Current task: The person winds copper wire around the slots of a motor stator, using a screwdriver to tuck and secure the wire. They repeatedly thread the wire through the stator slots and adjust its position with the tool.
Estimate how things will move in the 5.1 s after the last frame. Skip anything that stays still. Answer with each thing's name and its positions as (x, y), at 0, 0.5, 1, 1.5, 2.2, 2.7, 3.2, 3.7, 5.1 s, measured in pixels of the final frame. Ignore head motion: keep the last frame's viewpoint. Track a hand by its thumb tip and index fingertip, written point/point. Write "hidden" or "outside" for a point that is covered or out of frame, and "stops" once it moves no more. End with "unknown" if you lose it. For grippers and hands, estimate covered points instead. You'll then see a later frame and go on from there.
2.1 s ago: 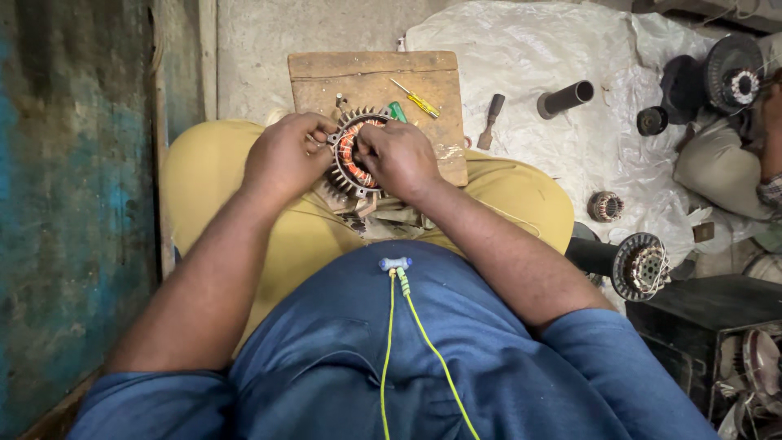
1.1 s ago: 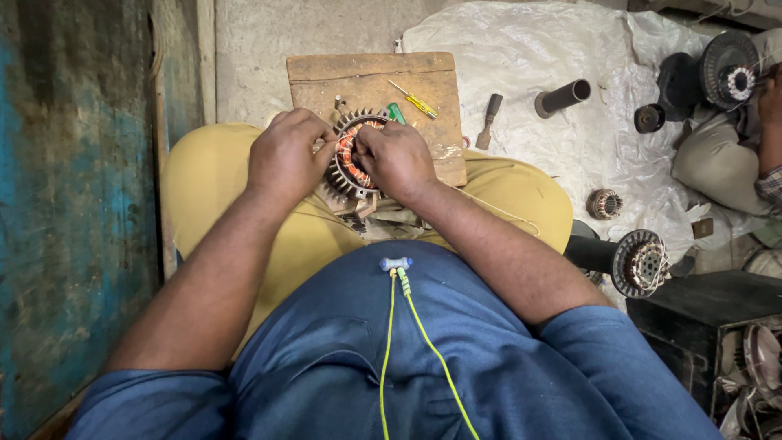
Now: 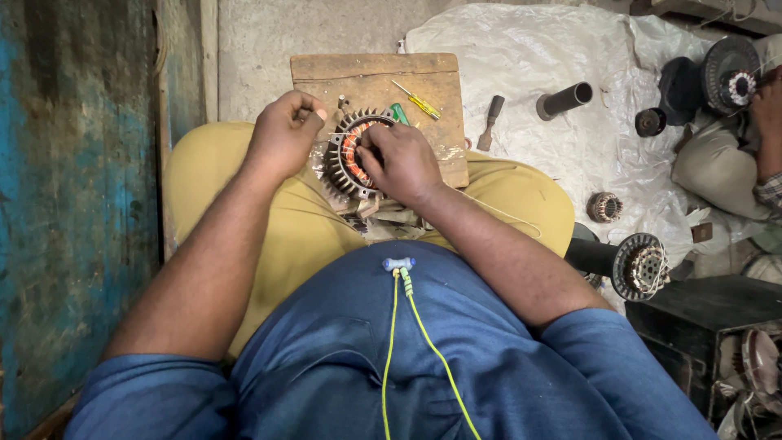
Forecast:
yellow-handled screwdriver: (417, 100) (417, 100) (414, 102) (449, 90) (372, 185) (351, 178) (348, 175) stops
white lacing thread: (481, 203) (421, 159) (419, 163) (420, 164) (387, 151) (386, 151) (385, 151) (385, 150) (399, 156)
right hand: (364, 148)/(374, 144) (422, 109)/(426, 100) (432, 139)/(418, 118) (432, 123)/(446, 99) (375, 192)/(368, 173) (366, 206)/(350, 183) (364, 210)/(346, 180) (358, 209)/(342, 178) (352, 213)/(344, 190)

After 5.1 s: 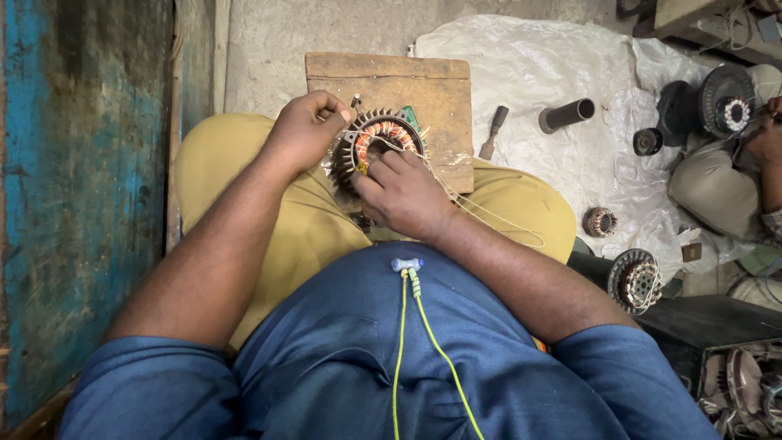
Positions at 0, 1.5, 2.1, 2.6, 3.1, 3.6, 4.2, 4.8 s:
yellow-handled screwdriver: (363, 169) (365, 169) (365, 169) (375, 180) (372, 181) (385, 167) (390, 156) (389, 158)
white lacing thread: (415, 154) (404, 150) (416, 155) (415, 153) (416, 152) (388, 141) stops
right hand: (368, 208)/(362, 183) (371, 205)/(371, 182) (367, 204)/(370, 184) (371, 190)/(377, 175) (371, 197)/(378, 178) (381, 173)/(386, 163) (395, 158)/(394, 154) (396, 156)/(399, 153)

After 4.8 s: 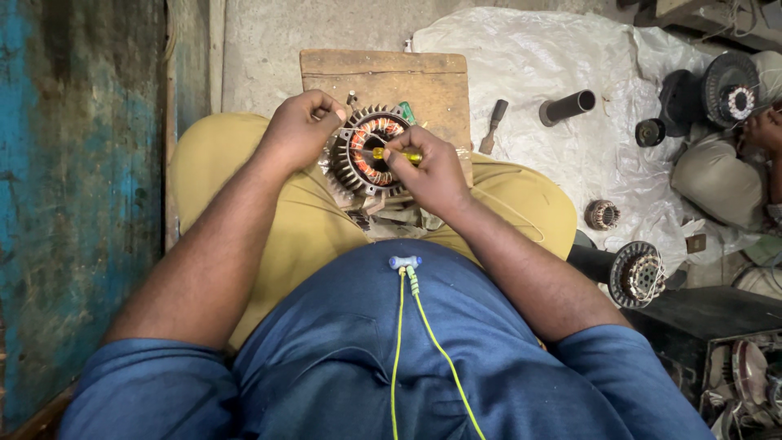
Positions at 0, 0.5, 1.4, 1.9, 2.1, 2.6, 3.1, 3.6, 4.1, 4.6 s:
yellow-handled screwdriver: (385, 154) (382, 164) (369, 176) (362, 167) (363, 169) (362, 172) (364, 166) (378, 168) stops
white lacing thread: (381, 138) (383, 138) (380, 138) (411, 147) (413, 148) (417, 149) (416, 149) (387, 139) stops
right hand: (392, 152)/(395, 149) (377, 174)/(376, 155) (368, 191)/(359, 167) (367, 202)/(361, 180) (366, 202)/(361, 182) (367, 204)/(360, 183) (368, 201)/(364, 182) (375, 175)/(375, 159) stops

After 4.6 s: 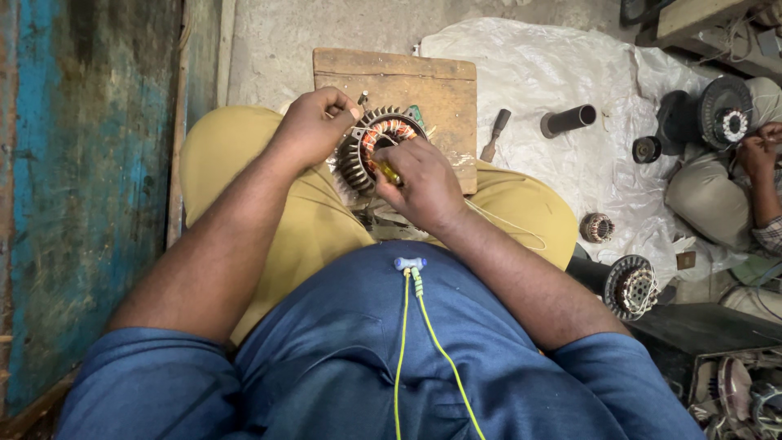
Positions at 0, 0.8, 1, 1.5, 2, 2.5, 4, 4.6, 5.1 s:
yellow-handled screwdriver: (385, 169) (386, 167) (386, 160) (389, 156) (389, 144) (385, 122) (388, 134) stops
white lacing thread: (392, 139) (390, 138) (382, 135) (378, 131) (365, 127) (361, 124) (371, 127) stops
right hand: (381, 177)/(381, 159) (380, 173)/(381, 156) (383, 171)/(382, 155) (386, 167)/(386, 149) (384, 151)/(385, 140) (373, 137)/(384, 128) (389, 145)/(391, 127) stops

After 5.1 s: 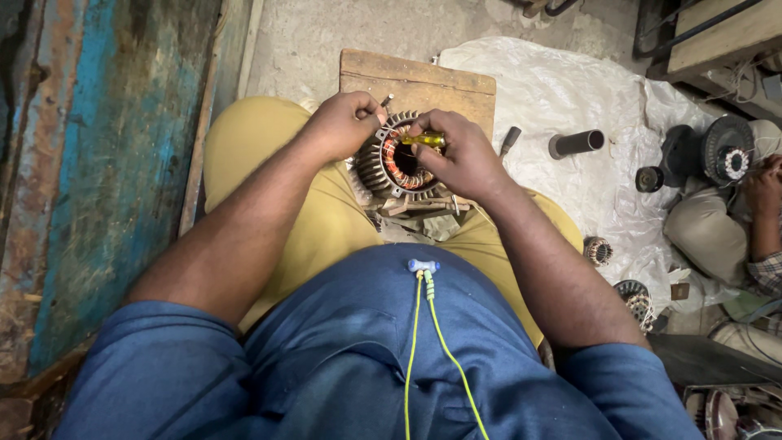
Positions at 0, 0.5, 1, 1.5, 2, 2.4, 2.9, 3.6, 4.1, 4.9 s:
yellow-handled screwdriver: (415, 139) (410, 125) (403, 137) (404, 169) (416, 161) (421, 156) (422, 151) (421, 152) stops
left hand: (384, 120)/(381, 118) (386, 119)/(381, 119) (385, 120)/(380, 119) (382, 123)/(380, 120) (379, 132)/(378, 123) (381, 139)/(377, 123) (381, 139)/(373, 122) (379, 135)/(371, 126) (377, 137)/(372, 125) (393, 145)/(390, 134)
right hand: (418, 149)/(418, 133) (405, 139)/(407, 123) (405, 151)/(401, 133) (400, 172)/(397, 157) (414, 171)/(418, 157) (421, 164)/(425, 152) (430, 157)/(426, 147) (430, 159)/(426, 148) (427, 159)/(428, 148) (410, 161)/(421, 145)

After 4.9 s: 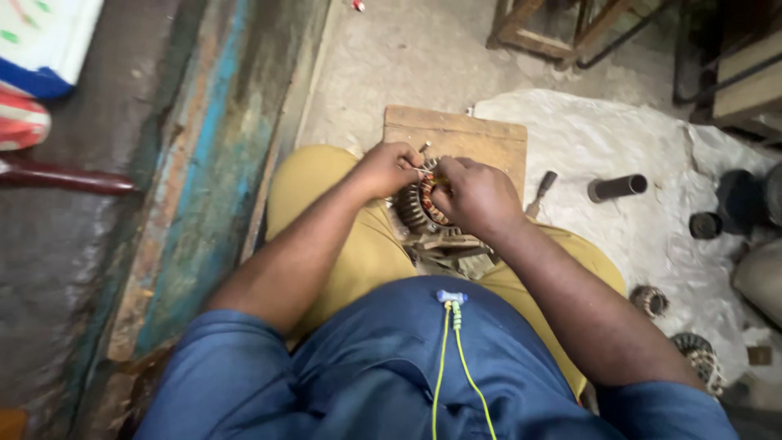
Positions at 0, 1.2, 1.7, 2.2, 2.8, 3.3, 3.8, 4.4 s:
yellow-handled screwdriver: (441, 185) (432, 179) (444, 180) (444, 182) (445, 182) (452, 182) (455, 184) (501, 178)
white lacing thread: (422, 170) (422, 167) (426, 170) (427, 171) (428, 171) (436, 168) (444, 168) (465, 187)
left hand: (419, 176)/(417, 166) (405, 168)/(405, 159) (408, 174)/(403, 158) (406, 172)/(402, 156) (408, 171)/(401, 157) (422, 170)/(411, 154) (420, 167)/(412, 158) (402, 167)/(401, 154)
right hand: (432, 187)/(442, 173) (438, 192)/(439, 176) (446, 186)/(448, 176) (451, 187)/(449, 179) (453, 190)/(449, 182) (458, 189)/(457, 180) (464, 195)/(464, 182) (497, 185)/(494, 174)

